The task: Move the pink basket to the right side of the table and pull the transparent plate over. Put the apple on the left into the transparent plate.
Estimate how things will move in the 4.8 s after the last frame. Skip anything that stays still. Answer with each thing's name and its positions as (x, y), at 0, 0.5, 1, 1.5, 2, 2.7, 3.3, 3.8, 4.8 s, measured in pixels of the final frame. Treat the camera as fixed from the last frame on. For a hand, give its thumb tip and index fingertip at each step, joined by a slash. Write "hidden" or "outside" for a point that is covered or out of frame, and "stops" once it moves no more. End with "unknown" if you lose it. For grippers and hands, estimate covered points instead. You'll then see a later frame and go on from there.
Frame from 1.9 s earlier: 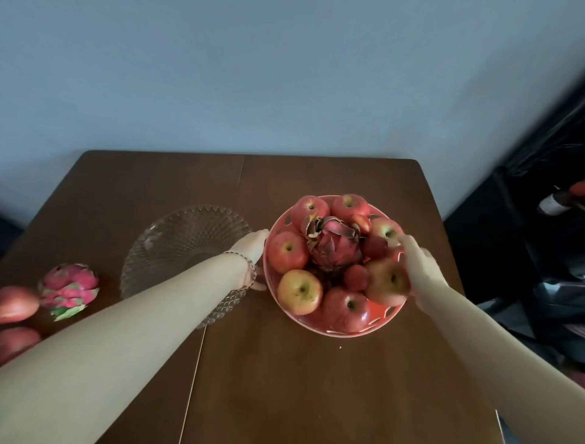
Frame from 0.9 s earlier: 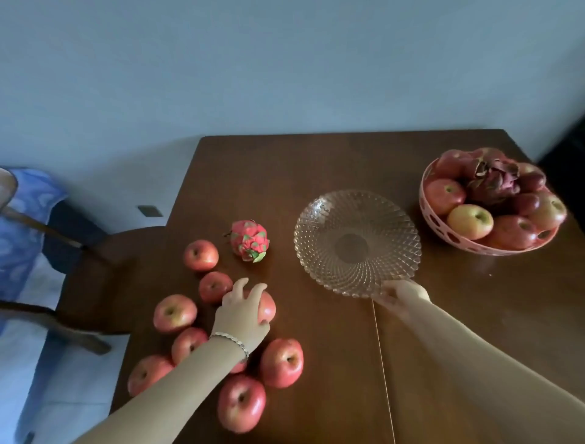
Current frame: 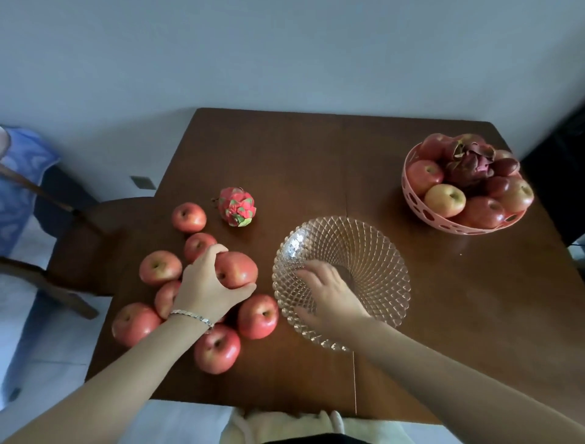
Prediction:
red apple: (235, 270) (217, 281) (280, 277) (345, 255) (360, 234) (335, 237) (335, 240) (340, 242) (340, 242)
red apple: (213, 304) (213, 304) (213, 304) (213, 304) (213, 304) (213, 304) (213, 304) (213, 304) (309, 253)
red apple: (258, 316) (266, 306) (333, 271) (345, 272) (340, 269) (342, 274) (343, 277) stops
left hand: (256, 286)/(230, 251) (244, 293)/(210, 256) (301, 296)/(275, 252) (354, 280)/(344, 235) (349, 268)/(328, 256) (351, 276)/(335, 259) (354, 278)/(330, 269) (353, 276)/(329, 269) (302, 269)/(320, 237)
right hand: (295, 305)/(298, 262) (264, 332)/(260, 279) (335, 294)/(327, 247) (330, 267)/(325, 230) (353, 217)/(350, 226) (325, 242)/(336, 220) (325, 245)/(340, 221) (342, 255)/(354, 249) (336, 267)/(353, 250)

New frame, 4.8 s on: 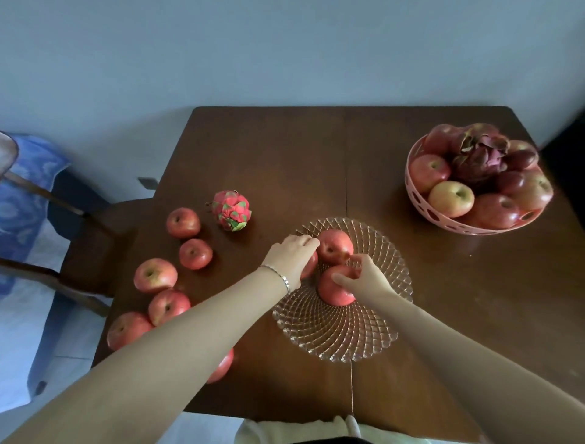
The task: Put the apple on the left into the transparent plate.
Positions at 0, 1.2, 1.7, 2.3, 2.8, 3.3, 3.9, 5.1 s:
red apple: (169, 308) (166, 310) (280, 286) (302, 300) (298, 303) (298, 303) (303, 296) (296, 296)
large red apple: (213, 363) (213, 363) (213, 363) (213, 363) (213, 363) (255, 316) (339, 322) (336, 327)
left hand: (296, 276)/(315, 242) (212, 312)/(180, 282) (287, 309)/(283, 262) (308, 320)/(310, 280) (261, 321)/(229, 274) (279, 308)/(254, 291) (309, 316)/(312, 286) (157, 336)/(126, 311)
right hand: (331, 274)/(351, 254) (327, 274)/(355, 258) (328, 275)/(355, 258) (330, 272)/(357, 265) (342, 271)/(358, 253) (267, 361)/(259, 286) (324, 342)/(343, 301) (170, 301)/(161, 265)

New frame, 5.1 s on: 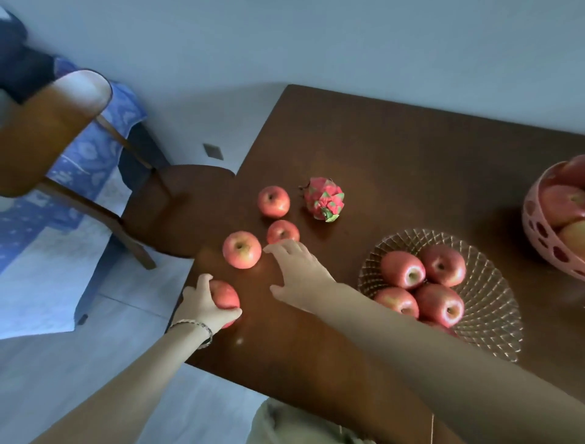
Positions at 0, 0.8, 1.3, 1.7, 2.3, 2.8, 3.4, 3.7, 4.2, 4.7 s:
red and yellow apple: (241, 250) (361, 258) (479, 335) (481, 336) (487, 343) stops
large red apple: (218, 302) (284, 281) (417, 319) (451, 342) (544, 303) (498, 291) (493, 291) stops
left hand: (241, 311)/(211, 277) (303, 311)/(286, 250) (426, 350)/(414, 279) (461, 374)/(443, 293) (491, 321)/(488, 279) (479, 315)/(468, 264) (481, 319)/(461, 255) (482, 320)/(462, 256) (379, 256)/(378, 230) (293, 251)/(291, 221)
right hand: (271, 281)/(264, 242) (346, 283)/(360, 230) (473, 366)/(471, 306) (477, 359)/(483, 296) (535, 272)/(532, 279) (501, 270)/(502, 271) (467, 302)/(470, 263) (473, 295)/(472, 258) (438, 268)/(427, 244) (319, 218)/(310, 201)

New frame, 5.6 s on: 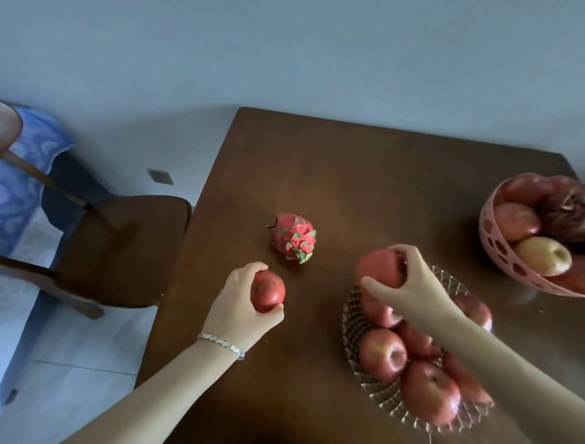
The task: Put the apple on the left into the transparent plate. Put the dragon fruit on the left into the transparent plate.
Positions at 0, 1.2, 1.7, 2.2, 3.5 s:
pink and green dragon fruit: (293, 237) (293, 237) (295, 232) (319, 239) (447, 340)
small red apple: (381, 270) (427, 309) (433, 307) stops
small red apple: (266, 290) (418, 353) stops
left hand: (284, 305)/(270, 263) (455, 375)/(409, 322) (339, 240)/(292, 230) (356, 230)/(320, 239) (443, 338)/(443, 289)
right hand: (360, 280)/(382, 249) (446, 328)/(414, 277) (457, 286)/(421, 249) (458, 253)/(449, 236) (457, 310)/(481, 304)

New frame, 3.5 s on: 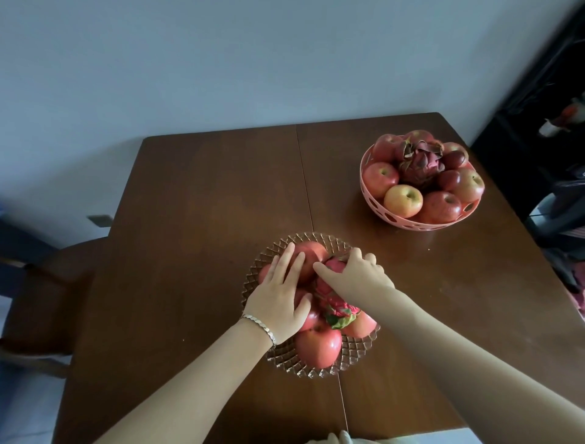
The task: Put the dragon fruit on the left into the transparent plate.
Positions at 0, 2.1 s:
transparent glass plate: (311, 304) (297, 192)
pink and green dragon fruit: (336, 293) (318, 186)
small red apple: (306, 262) (288, 158)
small red apple: (304, 310) (282, 187)
red and yellow apple: (358, 321) (330, 203)
red apple: (272, 276) (271, 172)
large red apple: (318, 344) (297, 213)
left hand: (310, 289)/(305, 248) (254, 151)/(254, 179)
right hand: (313, 262)/(349, 253) (327, 145)/(330, 180)

